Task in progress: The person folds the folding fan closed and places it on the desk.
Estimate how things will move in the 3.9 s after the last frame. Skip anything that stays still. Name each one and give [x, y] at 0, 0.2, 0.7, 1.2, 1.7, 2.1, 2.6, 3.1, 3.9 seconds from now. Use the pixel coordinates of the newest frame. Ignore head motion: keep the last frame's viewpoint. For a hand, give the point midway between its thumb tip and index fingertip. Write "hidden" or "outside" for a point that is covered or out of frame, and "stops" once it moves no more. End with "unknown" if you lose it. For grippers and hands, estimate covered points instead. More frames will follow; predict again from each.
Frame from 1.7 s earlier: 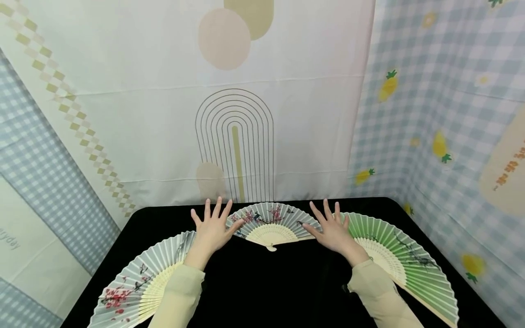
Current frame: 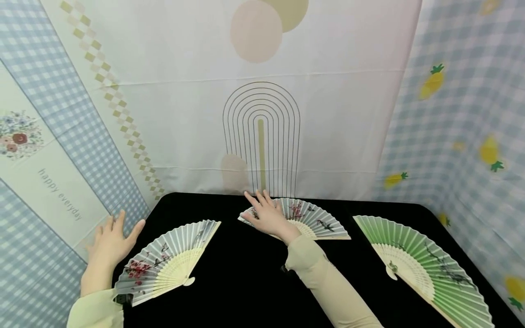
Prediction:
white folding fan with red blossoms: [168, 261] [168, 261] [168, 261] [167, 261] [168, 261] [169, 260] [170, 261] [176, 250] [208, 198]

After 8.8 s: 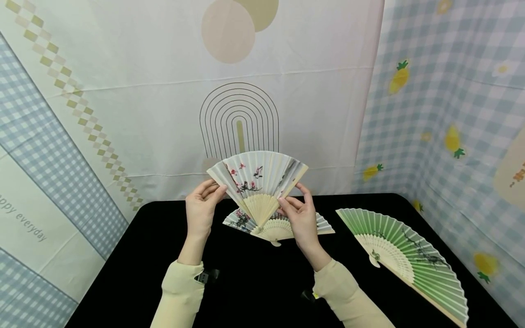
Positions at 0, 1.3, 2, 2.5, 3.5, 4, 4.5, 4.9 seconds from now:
white folding fan with red blossoms: [258, 188] [257, 193] [257, 198] [257, 201] [259, 204] stops
left hand: [224, 183] [230, 184] [234, 185] [238, 186] [244, 189] stops
right hand: [289, 191] [283, 193] [277, 196] [275, 198] [274, 200] [272, 202] stops

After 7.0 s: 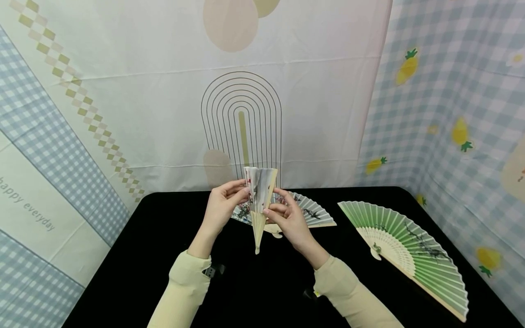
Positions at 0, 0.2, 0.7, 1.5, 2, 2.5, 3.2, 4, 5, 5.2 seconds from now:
white folding fan with red blossoms: [259, 206] [258, 206] [255, 208] [251, 209] [259, 210] [253, 213] [223, 205] [192, 211] [183, 241] [182, 242]
left hand: [250, 184] [251, 185] [251, 187] [252, 188] [253, 189] [251, 189] [223, 178] [184, 185] [177, 218] [176, 221]
right hand: [271, 198] [270, 199] [267, 199] [263, 201] [263, 201] [260, 201] [233, 209] [194, 228] [187, 255] [186, 257]

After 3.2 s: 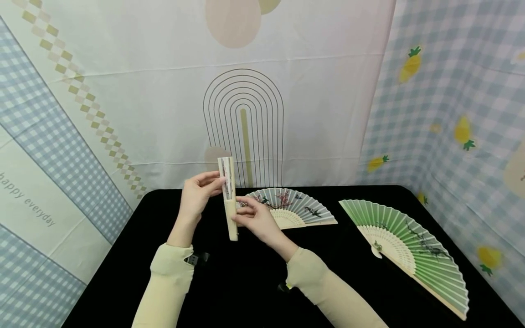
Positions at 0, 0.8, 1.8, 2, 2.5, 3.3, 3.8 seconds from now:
white folding fan with red blossoms: [230, 199] [196, 206] [186, 237] [185, 238] [183, 240] [178, 234] [178, 234]
left hand: [225, 176] [186, 182] [179, 216] [178, 218] [178, 223] [184, 190] [216, 184]
right hand: [235, 206] [196, 225] [189, 252] [188, 253] [188, 255] [224, 215] [271, 201]

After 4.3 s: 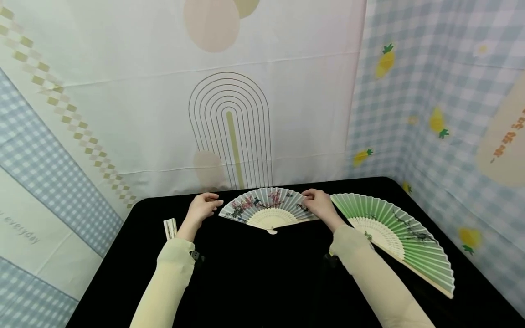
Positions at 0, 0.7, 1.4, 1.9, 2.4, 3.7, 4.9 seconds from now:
gray folding fan with pink flowers and butterflies: [272, 209] [272, 209] [272, 209] [272, 213] [270, 215] [268, 210] [267, 187]

